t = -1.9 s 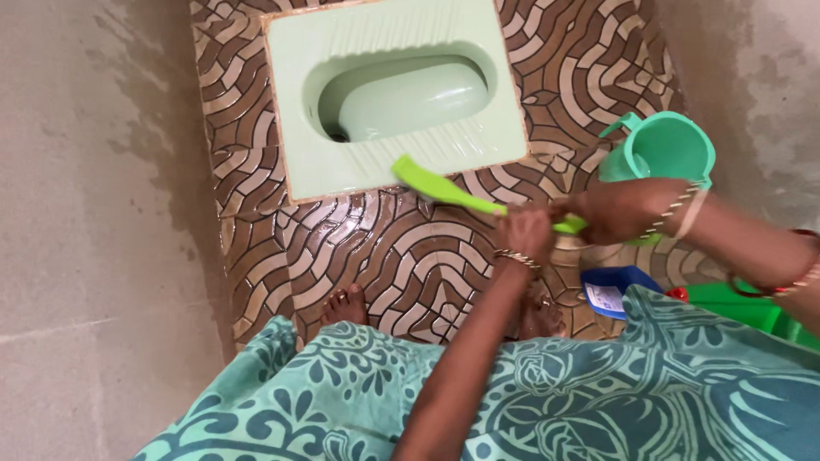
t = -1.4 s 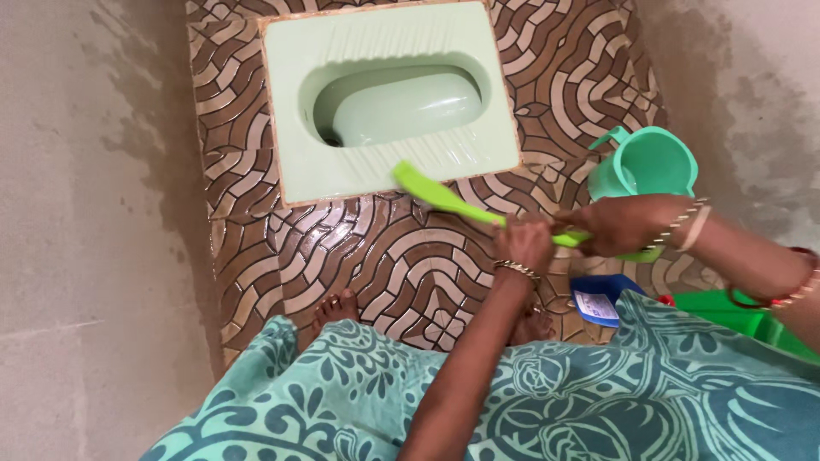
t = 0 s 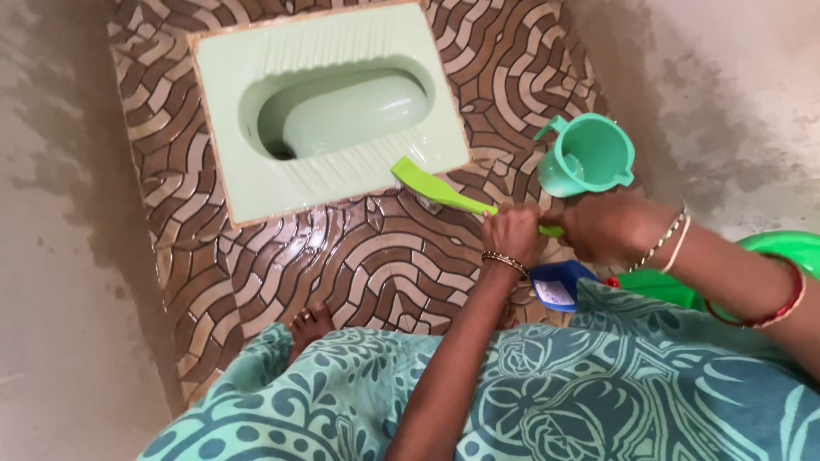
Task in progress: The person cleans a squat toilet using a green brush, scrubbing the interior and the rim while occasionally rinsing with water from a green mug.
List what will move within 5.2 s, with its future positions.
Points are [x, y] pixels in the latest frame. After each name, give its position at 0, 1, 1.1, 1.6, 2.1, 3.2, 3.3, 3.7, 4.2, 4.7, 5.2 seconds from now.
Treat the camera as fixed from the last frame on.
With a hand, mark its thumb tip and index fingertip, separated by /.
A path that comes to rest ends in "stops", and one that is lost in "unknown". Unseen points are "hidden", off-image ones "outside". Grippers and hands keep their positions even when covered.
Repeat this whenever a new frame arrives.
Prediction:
lime green toilet brush: [474, 206] [498, 201] [500, 203] [488, 183] [503, 186] [446, 213] [434, 210] [379, 188] [341, 150] [367, 134] [400, 123]
left hand: [536, 229]/[533, 220] [554, 220]/[543, 220] [553, 226]/[548, 220] [525, 194]/[513, 203] [526, 218]/[529, 196] [512, 237]/[497, 238] [488, 243]/[477, 235] [432, 194]/[417, 209] [396, 159]/[388, 142] [410, 137]/[400, 121] [439, 132]/[430, 116]
right hand: [576, 244]/[548, 224] [553, 232]/[559, 234] [569, 238]/[576, 237] [530, 238]/[533, 217] [537, 228]/[539, 222] [531, 260]/[517, 250] [498, 263]/[490, 253] [426, 242]/[431, 234] [393, 157]/[393, 143] [407, 136]/[403, 123] [446, 128]/[438, 119]

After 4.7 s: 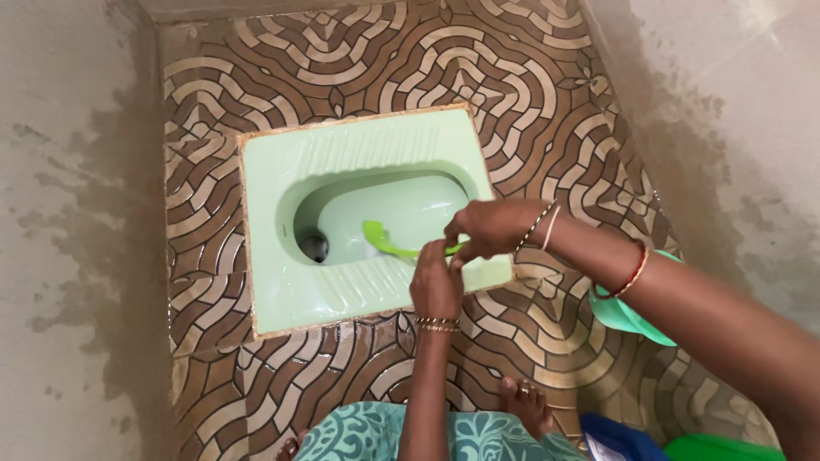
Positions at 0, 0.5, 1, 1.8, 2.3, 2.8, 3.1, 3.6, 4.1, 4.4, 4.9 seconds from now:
lime green toilet brush: [413, 254] [449, 243] [443, 231] [433, 226] [449, 196] [472, 222] [481, 230] [475, 230] [463, 235] [445, 214] [480, 233]
left hand: [459, 257]/[449, 239] [491, 254]/[483, 235] [487, 236]/[474, 218] [471, 226]/[455, 208] [490, 207]/[477, 196] [493, 264]/[492, 256] [463, 248]/[468, 238] [483, 250]/[482, 261] [466, 264]/[467, 272] [462, 239]/[459, 250] [478, 275]/[476, 287]
right hand: [457, 269]/[453, 247] [502, 261]/[493, 243] [487, 244]/[493, 229] [474, 174]/[475, 193] [435, 195]/[463, 197] [451, 339]/[464, 314] [457, 321]/[466, 310] [468, 313]/[457, 285] [456, 321]/[452, 303] [468, 298]/[461, 285] [459, 320]/[460, 304]

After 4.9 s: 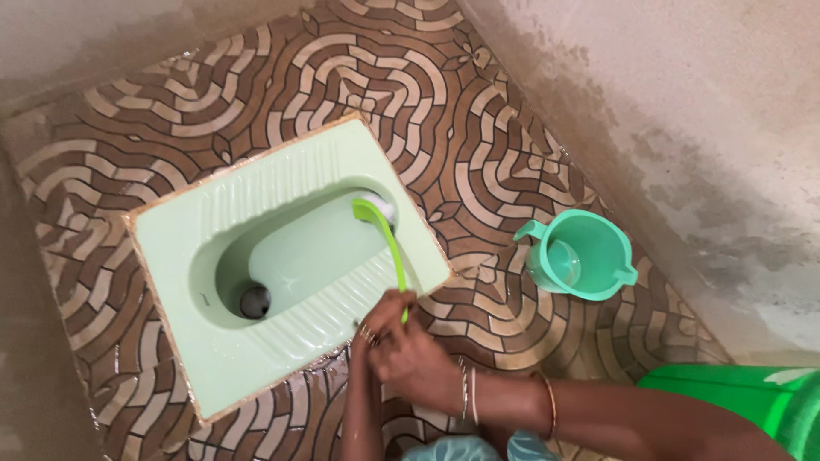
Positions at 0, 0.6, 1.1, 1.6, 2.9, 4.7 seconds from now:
lime green toilet brush: [397, 259] [381, 257] [284, 262] [413, 236] [370, 302] [385, 270]
mint green plastic mug: [578, 255] [578, 255] [578, 255] [578, 255] [563, 224] hidden
left hand: [412, 294]/[413, 307] [408, 283]/[408, 293] [317, 257]/[319, 265] [444, 250]/[440, 259] [365, 348]/[361, 350] [398, 312]/[380, 283]
right hand: [391, 363]/[388, 345] [408, 357]/[400, 344] [355, 293]/[339, 290] [463, 319]/[457, 296] [488, 393]/[483, 373] unknown

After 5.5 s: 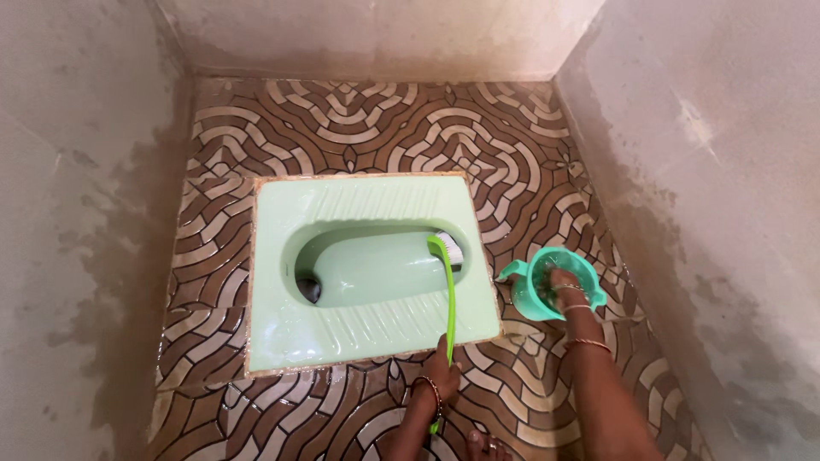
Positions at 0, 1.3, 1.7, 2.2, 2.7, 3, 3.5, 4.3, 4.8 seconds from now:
lime green toilet brush: [452, 320] [458, 311] [465, 312] [468, 310] [456, 288] [459, 296] [462, 305] [383, 319] [402, 320]
left hand: [457, 367]/[442, 334] [468, 374]/[456, 360] [426, 381]/[435, 354] [461, 373]/[456, 345] [480, 334]/[464, 315] [478, 347]/[457, 324] [448, 379]/[446, 344] [398, 364]/[387, 341] [433, 393]/[408, 350]
right hand: [547, 263]/[539, 266] [459, 329]/[454, 332] [440, 348]/[437, 340] [456, 337]/[457, 335] [451, 304]/[447, 307] [452, 317]/[456, 302] [446, 334]/[454, 317] [377, 337]/[381, 311] [398, 351]/[406, 347]

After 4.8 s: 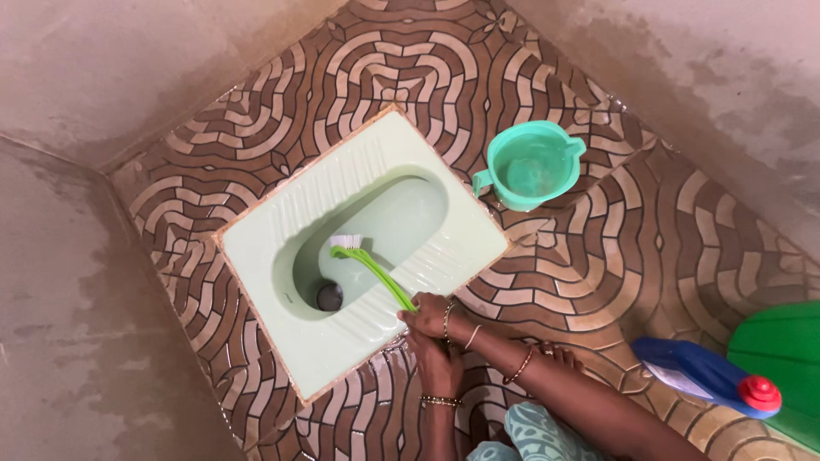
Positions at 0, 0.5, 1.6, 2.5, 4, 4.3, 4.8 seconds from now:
lime green toilet brush: [393, 288] [413, 281] [453, 205] [458, 218] [445, 232] [465, 263] [449, 279]
mint green plastic mug: [532, 166] [532, 166] [532, 166] [532, 166] [532, 166] [532, 166] [546, 204]
left hand: [450, 340]/[407, 316] [457, 342]/[446, 319] [441, 332]/[443, 326] [491, 252]/[481, 249] [474, 248]/[469, 244] [478, 280]/[471, 261] [469, 285]/[463, 277]
right hand: [407, 316]/[417, 304] [450, 314]/[445, 280] [493, 232]/[511, 215] [515, 275]/[527, 260] [480, 296]/[483, 274] [467, 332]/[475, 314] [581, 216]/[593, 205]

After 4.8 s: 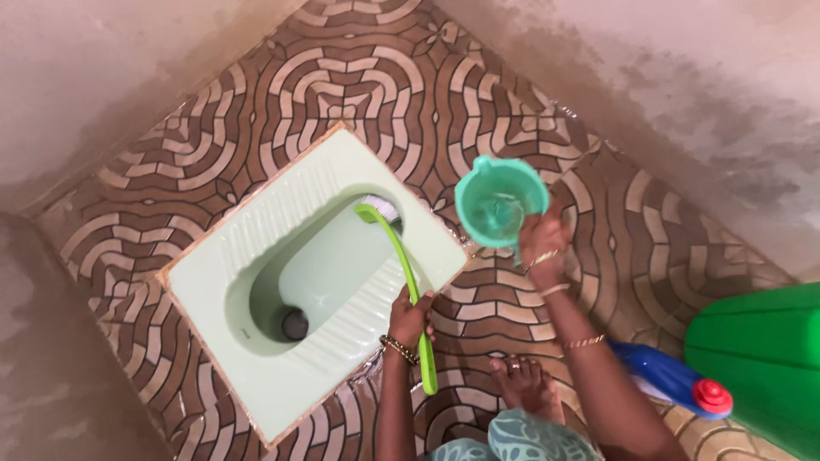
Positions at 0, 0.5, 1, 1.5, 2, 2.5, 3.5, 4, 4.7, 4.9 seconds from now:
lime green toilet brush: [413, 287] [418, 286] [424, 279] [426, 246] [399, 222] [404, 231] [424, 207] [416, 226] [358, 243] [360, 244]
mint green plastic mug: [501, 204] [536, 159] [538, 147] stops
left hand: [432, 291]/[426, 283] [437, 288]/[432, 285] [444, 285]/[441, 284] [441, 260]/[451, 251] [425, 230]/[433, 235] [414, 240]/[422, 232] [460, 228]/[450, 232] [444, 257]/[435, 256] [395, 252]/[395, 257] [390, 248]/[389, 246]
right hand: [536, 212]/[547, 199] [548, 150]/[556, 143] [432, 245]/[421, 235] [461, 313]/[453, 270] [449, 270]/[441, 250] [435, 289]/[427, 259] [475, 269]/[472, 252] [452, 297]/[453, 278] [429, 300]/[413, 270] [404, 291]/[397, 265]

